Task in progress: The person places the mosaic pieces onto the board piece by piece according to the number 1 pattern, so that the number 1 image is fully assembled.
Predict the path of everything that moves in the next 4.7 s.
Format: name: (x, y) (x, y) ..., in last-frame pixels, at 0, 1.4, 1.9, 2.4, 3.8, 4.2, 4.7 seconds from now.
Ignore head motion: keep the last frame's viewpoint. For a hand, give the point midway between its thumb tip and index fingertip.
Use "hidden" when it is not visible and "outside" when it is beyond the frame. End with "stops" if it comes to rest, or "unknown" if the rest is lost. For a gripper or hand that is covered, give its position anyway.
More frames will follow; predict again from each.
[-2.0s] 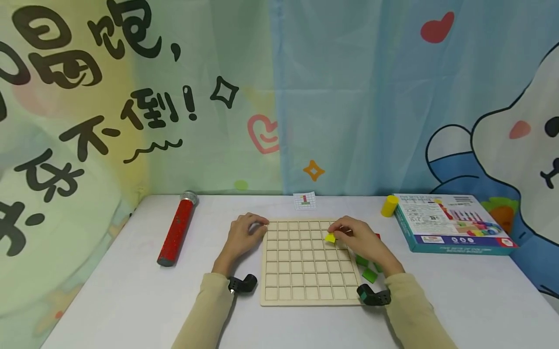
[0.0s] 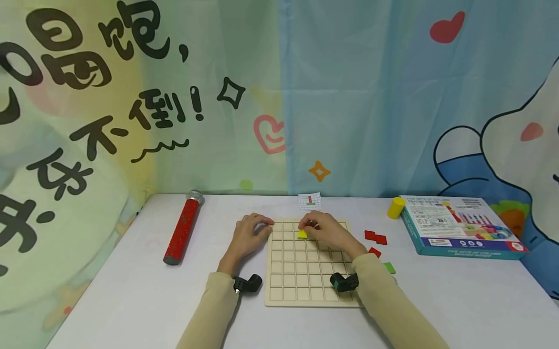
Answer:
left hand: (279, 224) (279, 224) (280, 225) (279, 225) (280, 225) (285, 230) (286, 233)
right hand: (308, 227) (304, 231) (321, 232) (339, 237) (374, 249) stops

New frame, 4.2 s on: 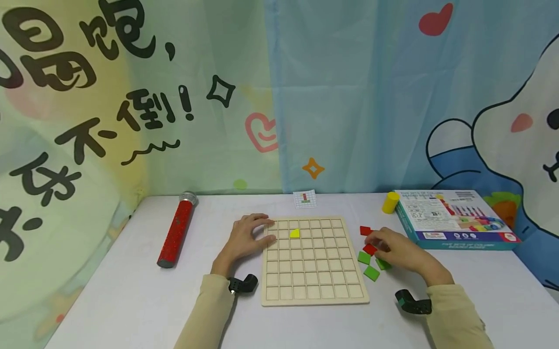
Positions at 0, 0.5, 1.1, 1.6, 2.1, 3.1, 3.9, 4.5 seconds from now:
red square mosaic piece: (369, 249) (369, 248) (365, 243) (355, 242) (342, 239) (323, 232) (311, 232) (306, 232)
right hand: (373, 248) (371, 248) (368, 243) (359, 241) (346, 239) (327, 233) (316, 230) (310, 230)

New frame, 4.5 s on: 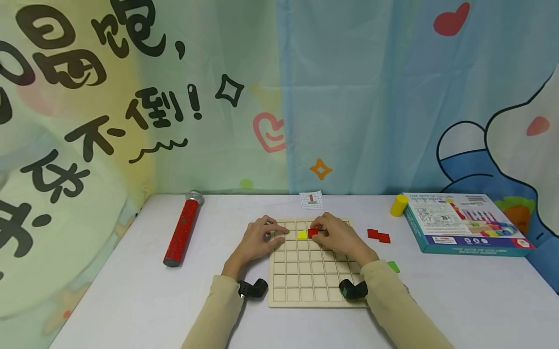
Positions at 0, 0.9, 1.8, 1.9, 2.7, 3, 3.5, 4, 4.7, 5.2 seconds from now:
right hand: (317, 232) (318, 231) (339, 236) (342, 236) (364, 229) (371, 227) (373, 228) (371, 231) (368, 228) (362, 228)

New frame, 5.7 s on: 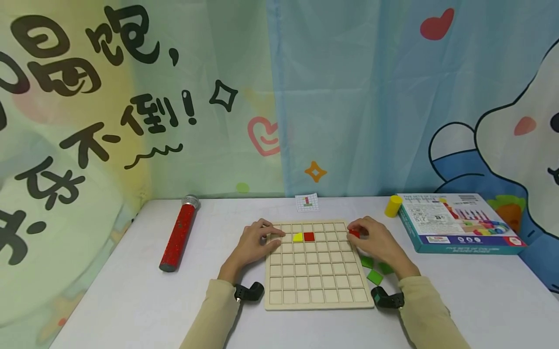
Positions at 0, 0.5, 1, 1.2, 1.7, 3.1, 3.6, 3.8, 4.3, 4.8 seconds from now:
red square mosaic piece: (355, 233) (347, 233) (335, 235) (330, 237) (318, 240) (310, 244) stops
right hand: (353, 231) (345, 231) (333, 234) (329, 235) (317, 240) (310, 243) (320, 236) (330, 234) (349, 232) (365, 233)

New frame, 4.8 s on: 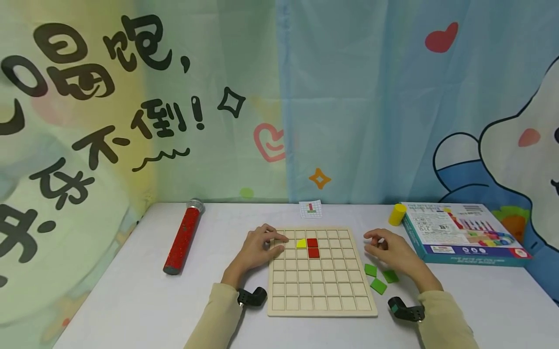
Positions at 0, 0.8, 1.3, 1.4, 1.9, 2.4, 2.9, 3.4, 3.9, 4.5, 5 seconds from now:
red square mosaic piece: hidden (382, 246) (384, 247) (382, 247) (378, 243) (367, 240) (357, 243) (347, 246) (337, 250) (329, 253) (323, 257)
right hand: (369, 240) (381, 244) (383, 247) (382, 247) (377, 243) (366, 240) (357, 240) (347, 243) (339, 248) (330, 253) (324, 257)

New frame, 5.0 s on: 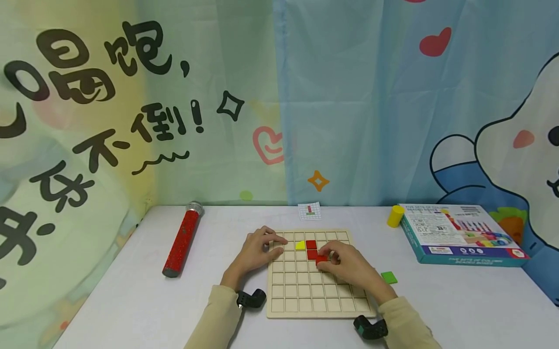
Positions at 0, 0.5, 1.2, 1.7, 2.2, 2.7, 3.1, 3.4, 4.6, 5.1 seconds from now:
green square mosaic piece: (370, 271) (370, 271) (370, 271) (370, 271) (370, 271) (366, 264) (367, 262) (366, 262) (348, 259) (338, 262)
green square mosaic piece: (377, 287) (377, 287) (377, 287) (377, 287) (377, 287) (373, 277) stops
right hand: (323, 258) (320, 262) (319, 262) (346, 255) (377, 269) (371, 260) (371, 258) (372, 255) (354, 251) (345, 255)

